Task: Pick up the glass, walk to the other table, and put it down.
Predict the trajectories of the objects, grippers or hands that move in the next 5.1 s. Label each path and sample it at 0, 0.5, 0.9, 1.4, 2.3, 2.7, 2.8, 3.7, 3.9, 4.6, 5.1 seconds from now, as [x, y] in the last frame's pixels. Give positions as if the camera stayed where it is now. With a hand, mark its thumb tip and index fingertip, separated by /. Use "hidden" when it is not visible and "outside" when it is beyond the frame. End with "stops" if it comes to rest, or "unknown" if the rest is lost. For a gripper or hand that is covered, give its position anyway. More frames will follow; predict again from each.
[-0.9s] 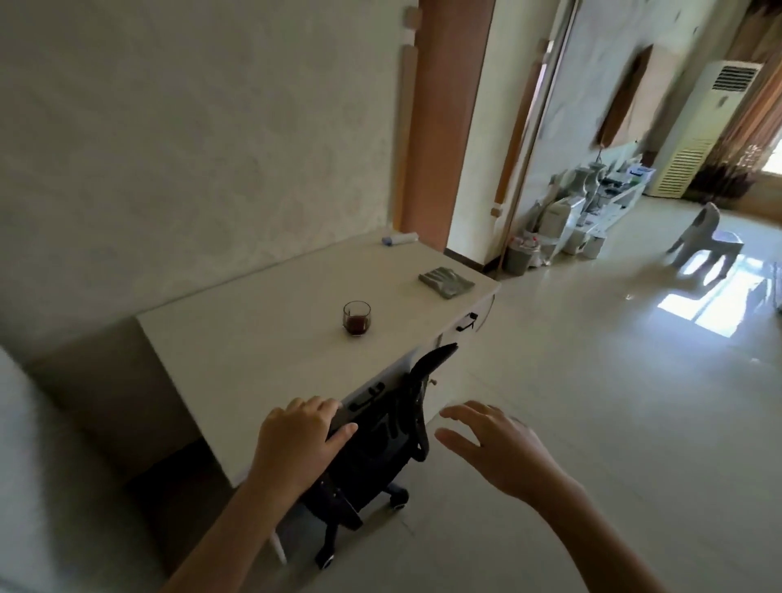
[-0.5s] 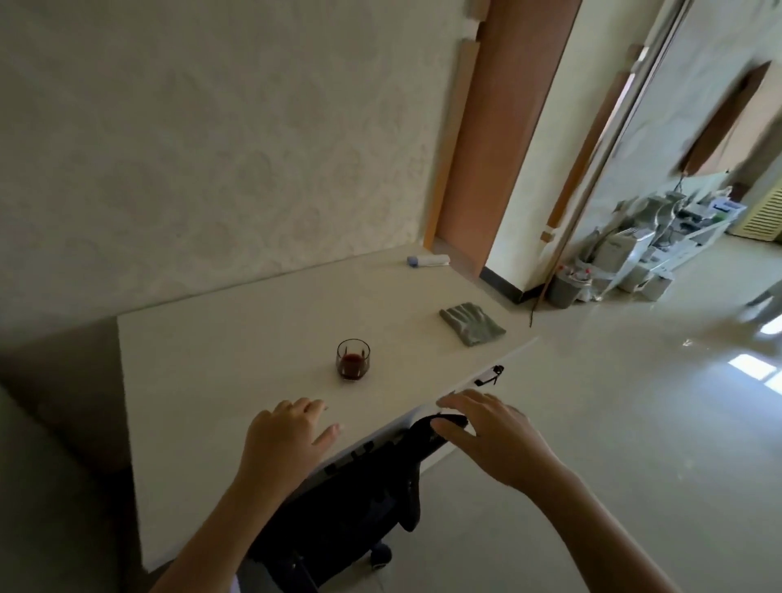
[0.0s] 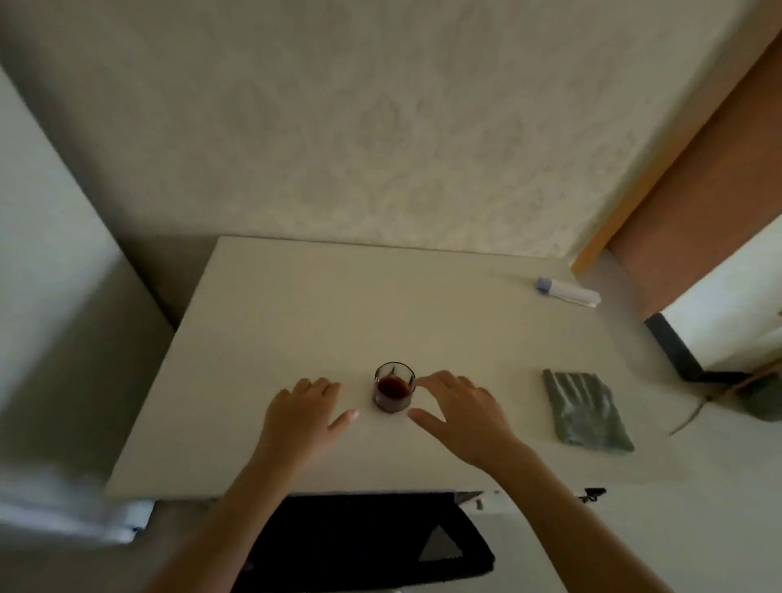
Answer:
small glass of dark red drink: [393, 388] [387, 387] [385, 387] [375, 377] outside hidden hidden hidden hidden hidden hidden
left hand: [351, 412]/[328, 402] [327, 413]/[312, 406] [321, 407]/[310, 401] [310, 429]/[298, 422] outside unknown
right hand: [410, 404]/[414, 374] [381, 401]/[382, 355] [375, 401]/[382, 364] [366, 396]/[365, 352] outside unknown

